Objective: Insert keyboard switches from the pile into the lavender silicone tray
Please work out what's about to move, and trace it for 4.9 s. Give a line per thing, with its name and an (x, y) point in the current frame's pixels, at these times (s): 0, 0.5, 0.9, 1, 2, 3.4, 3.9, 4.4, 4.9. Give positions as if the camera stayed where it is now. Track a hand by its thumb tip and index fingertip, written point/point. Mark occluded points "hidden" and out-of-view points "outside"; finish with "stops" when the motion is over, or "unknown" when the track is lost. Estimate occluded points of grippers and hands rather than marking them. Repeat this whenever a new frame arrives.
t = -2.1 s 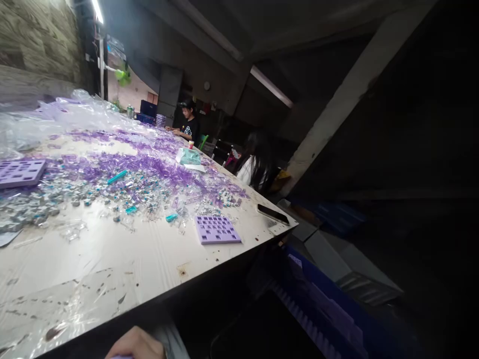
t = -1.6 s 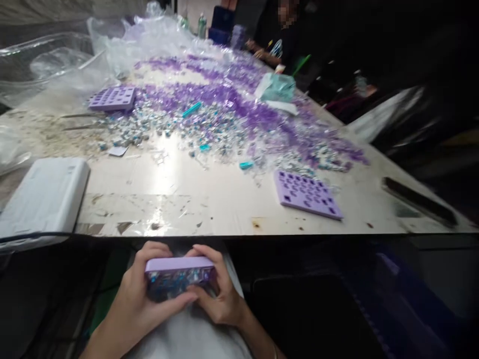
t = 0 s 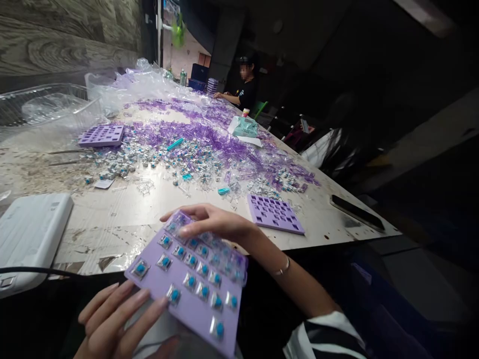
lavender tray filled with blue switches: (191, 279) (182, 246) (186, 236) (188, 238) (189, 243) (177, 247) (175, 254) (176, 250) (176, 251)
small clear keycap: hidden hidden hidden hidden (203, 183) (174, 233) stops
left hand: (156, 313)/(163, 300) (165, 281)/(173, 258) (181, 278)/(187, 251) (184, 283)/(191, 255) (168, 277)/(171, 234) (162, 268)/(171, 246) unknown
right hand: (179, 236)/(164, 224) (201, 174)/(192, 179) (206, 179)/(209, 179) (212, 180)/(210, 181) (207, 187)/(204, 187) (183, 231)/(177, 227) (178, 237)/(176, 233) (178, 239)/(173, 234) (178, 240)/(175, 239)

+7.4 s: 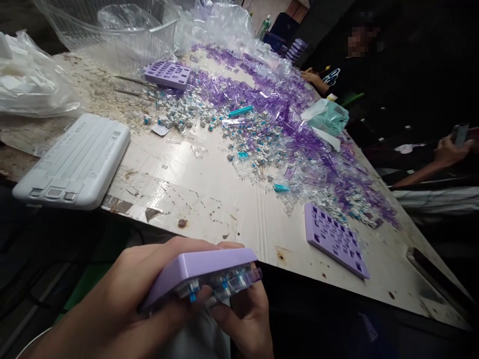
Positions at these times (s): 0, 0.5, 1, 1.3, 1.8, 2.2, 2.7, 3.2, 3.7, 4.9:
lavender tray filled with blue switches: (206, 278) (205, 271) (203, 267) (201, 267) (196, 265) (194, 275) (176, 268) (185, 273) (184, 264) (178, 278)
left hand: (200, 291)/(232, 255) (205, 281)/(194, 245) (205, 288)/(178, 236) (205, 289)/(179, 236) (192, 277)/(171, 247) (194, 281)/(167, 266) (183, 284)/(160, 244) (185, 282)/(159, 241) (184, 273)/(160, 241) (186, 284)/(164, 262)
right hand: (212, 310)/(219, 252) (206, 292)/(218, 255) (222, 296)/(222, 250) outside/(216, 250) (194, 295)/(210, 257) (201, 298)/(217, 263) outside/(208, 248) (185, 327)/(209, 261) (186, 306)/(211, 255) (185, 340)/(218, 268)

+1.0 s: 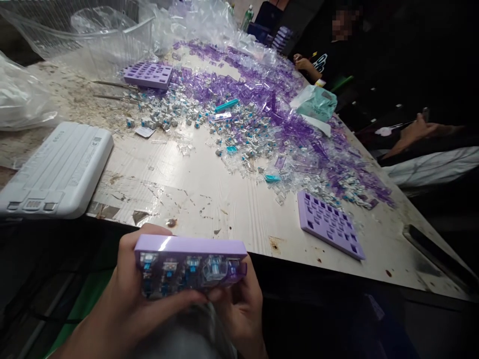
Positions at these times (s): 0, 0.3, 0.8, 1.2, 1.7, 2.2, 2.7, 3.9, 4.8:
lavender tray filled with blue switches: (192, 264) (189, 265) (186, 263) (183, 273) (165, 268) (173, 272) (172, 263) (165, 278) (235, 241)
left hand: (194, 285)/(163, 236) (194, 286)/(164, 236) (182, 276)/(159, 248) (184, 279)/(154, 267) (175, 283)/(148, 246) (175, 281)/(145, 243) (174, 272)/(146, 243) (178, 283)/(151, 263) (165, 253)/(146, 216)
right hand: (211, 291)/(212, 246) outside/(206, 246) (186, 292)/(200, 254) (191, 295)/(203, 259) (162, 358)/(194, 246) (175, 325)/(194, 258) (175, 304)/(195, 252) (172, 337)/(202, 264) (227, 207)/(223, 188)

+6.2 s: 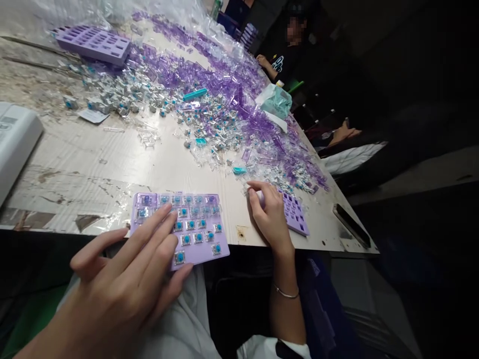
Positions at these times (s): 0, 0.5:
right hand: (251, 192)/(245, 187) (241, 198)/(246, 181)

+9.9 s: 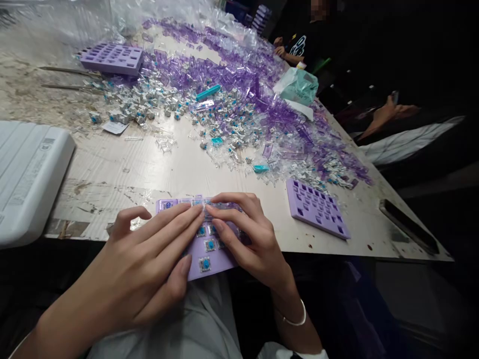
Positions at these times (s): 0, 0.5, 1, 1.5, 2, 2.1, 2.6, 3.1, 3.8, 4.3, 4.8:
lavender tray filled with blue switches: (201, 236) (205, 237) (205, 236) (206, 236) (205, 236) (207, 237) (211, 237) (218, 270) (215, 323) (207, 327) (200, 277)
left hand: (185, 255)/(210, 219) (190, 255)/(212, 221) (200, 259)/(213, 220) (194, 251)/(211, 221) (193, 250)/(212, 222) (192, 249)/(211, 221) (221, 287)/(221, 233) (193, 289)/(223, 267) outside/(241, 352) unknown
right hand: (219, 221)/(203, 213) (219, 223)/(205, 220) (218, 224)/(206, 218) (218, 220)/(207, 215) (216, 222)/(206, 222) (217, 222)/(206, 221) (223, 211)/(209, 195) (231, 229)/(218, 221) (273, 340)/(205, 270) (254, 340)/(196, 260) (204, 313)/(198, 262)

